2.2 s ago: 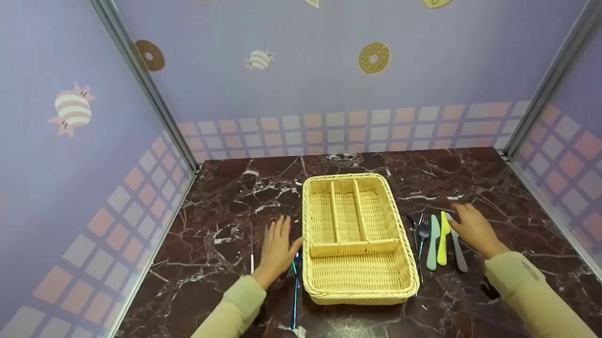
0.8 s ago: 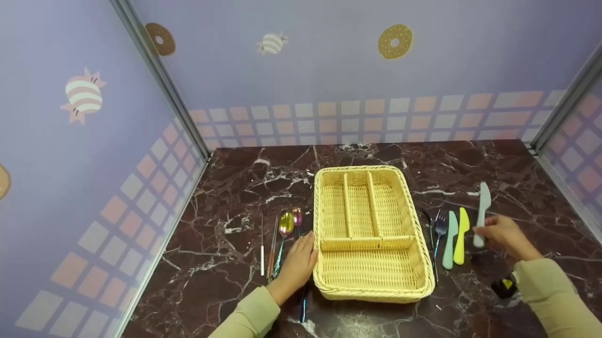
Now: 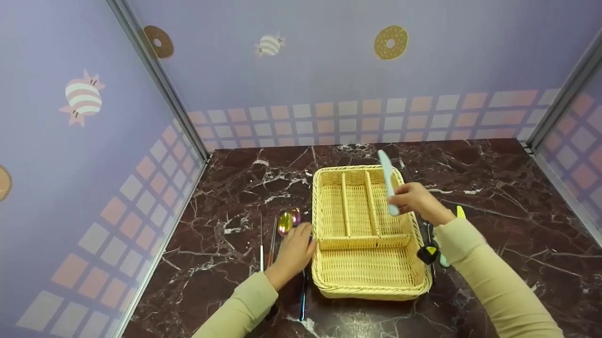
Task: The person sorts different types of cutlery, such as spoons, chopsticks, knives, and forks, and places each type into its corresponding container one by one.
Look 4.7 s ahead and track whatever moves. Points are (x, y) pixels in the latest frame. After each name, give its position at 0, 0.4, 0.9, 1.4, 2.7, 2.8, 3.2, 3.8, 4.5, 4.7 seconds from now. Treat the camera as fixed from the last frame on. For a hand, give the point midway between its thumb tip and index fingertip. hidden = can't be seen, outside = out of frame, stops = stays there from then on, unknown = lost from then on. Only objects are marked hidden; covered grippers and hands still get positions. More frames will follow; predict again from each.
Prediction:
gray plastic knife: (388, 182) (353, 195) (341, 191) hidden (332, 207) stops
yellow plastic knife: (461, 214) (461, 214) (461, 214) (461, 214) (461, 214) (461, 214) (454, 229) (453, 227) (447, 198) (415, 192)
left hand: (314, 226) (343, 199) (339, 193) unknown
right hand: (385, 196) (354, 208) (357, 206) (378, 206) (448, 221) (453, 232) (455, 251) (455, 251) (437, 223) (410, 215)

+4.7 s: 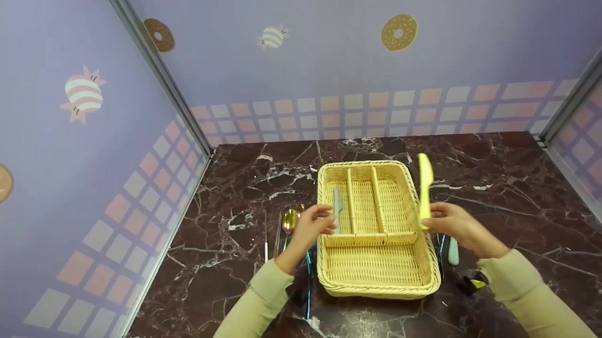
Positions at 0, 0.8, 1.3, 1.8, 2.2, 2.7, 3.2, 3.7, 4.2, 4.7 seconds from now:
yellow plastic knife: (425, 192) (366, 205) (348, 188) (340, 190) (351, 204) (352, 209) (354, 214) stops
mint green plastic knife: (453, 248) (453, 248) (453, 248) (453, 248) (453, 248) (453, 248) (453, 248) (459, 235) stops
left hand: (330, 210) (366, 205) (348, 189) (331, 191) (340, 196) (340, 209) (329, 185) (299, 231) (293, 233) (294, 229)
right hand: (418, 213) (368, 228) (379, 228) (395, 226) (401, 227) (407, 227) (443, 221) (451, 247) stops

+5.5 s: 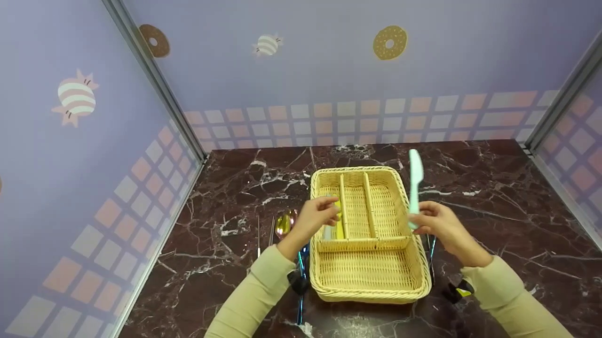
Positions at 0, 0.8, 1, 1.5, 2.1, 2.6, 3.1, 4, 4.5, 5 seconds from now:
mint green plastic knife: (415, 189) (363, 199) (350, 194) (330, 199) (331, 195) (330, 194) (327, 213) stops
left hand: (337, 200) (360, 200) (348, 195) (324, 199) (324, 201) (326, 207) (319, 181) (262, 250) (260, 253) unknown
right hand: (406, 210) (363, 221) (366, 228) (373, 235) (377, 235) (381, 235) (411, 219) (439, 215) (442, 217) (443, 218)

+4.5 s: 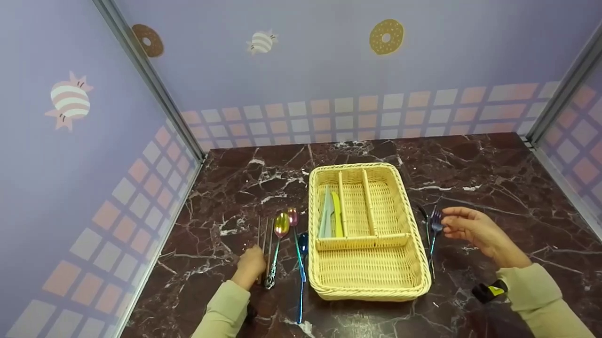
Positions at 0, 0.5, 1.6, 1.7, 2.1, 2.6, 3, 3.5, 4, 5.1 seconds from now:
white-handled metal chopstick: (259, 240) hidden (288, 203) (306, 203) (365, 210) (378, 214) (389, 207) hidden hidden (390, 211)
right hand: (441, 213) (442, 215) (419, 210) (408, 208) (373, 204) (376, 201) (387, 191) (381, 197) unknown

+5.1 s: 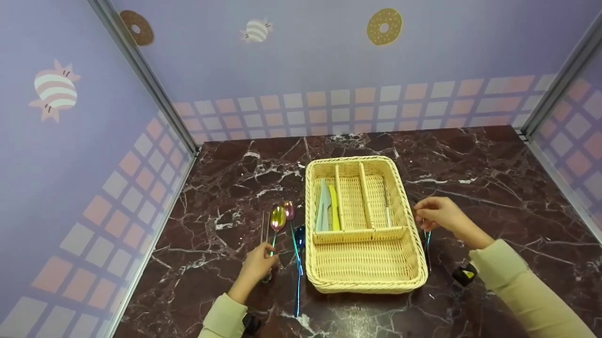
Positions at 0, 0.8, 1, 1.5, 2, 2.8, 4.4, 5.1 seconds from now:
brown-handled metal chopstick: (262, 235) (261, 241) (261, 241) (258, 242) (274, 213) (355, 222) (376, 204) (375, 205)
left hand: (273, 249) (253, 260) (255, 259) (254, 259) (276, 232) (348, 240) (321, 232) (310, 228)
right hand: (412, 207) (427, 208) (427, 209) (425, 209) (404, 201) (348, 204) (377, 212) unknown

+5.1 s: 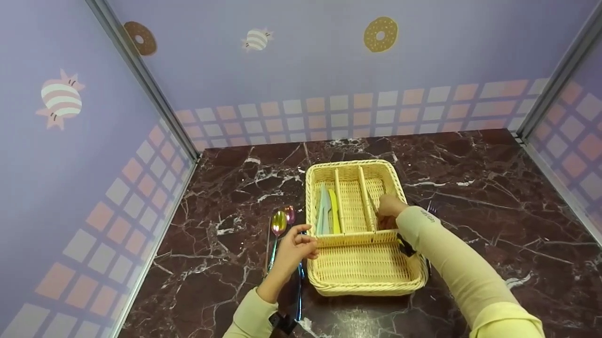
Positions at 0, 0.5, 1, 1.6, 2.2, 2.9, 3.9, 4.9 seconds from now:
brown-handled metal chopstick: (268, 245) (268, 245) (268, 245) (268, 244) (265, 243) (265, 235) (370, 223) hidden
left hand: (311, 231) (298, 232) (269, 248) (262, 257) (257, 260) (262, 247) (365, 237) (307, 230)

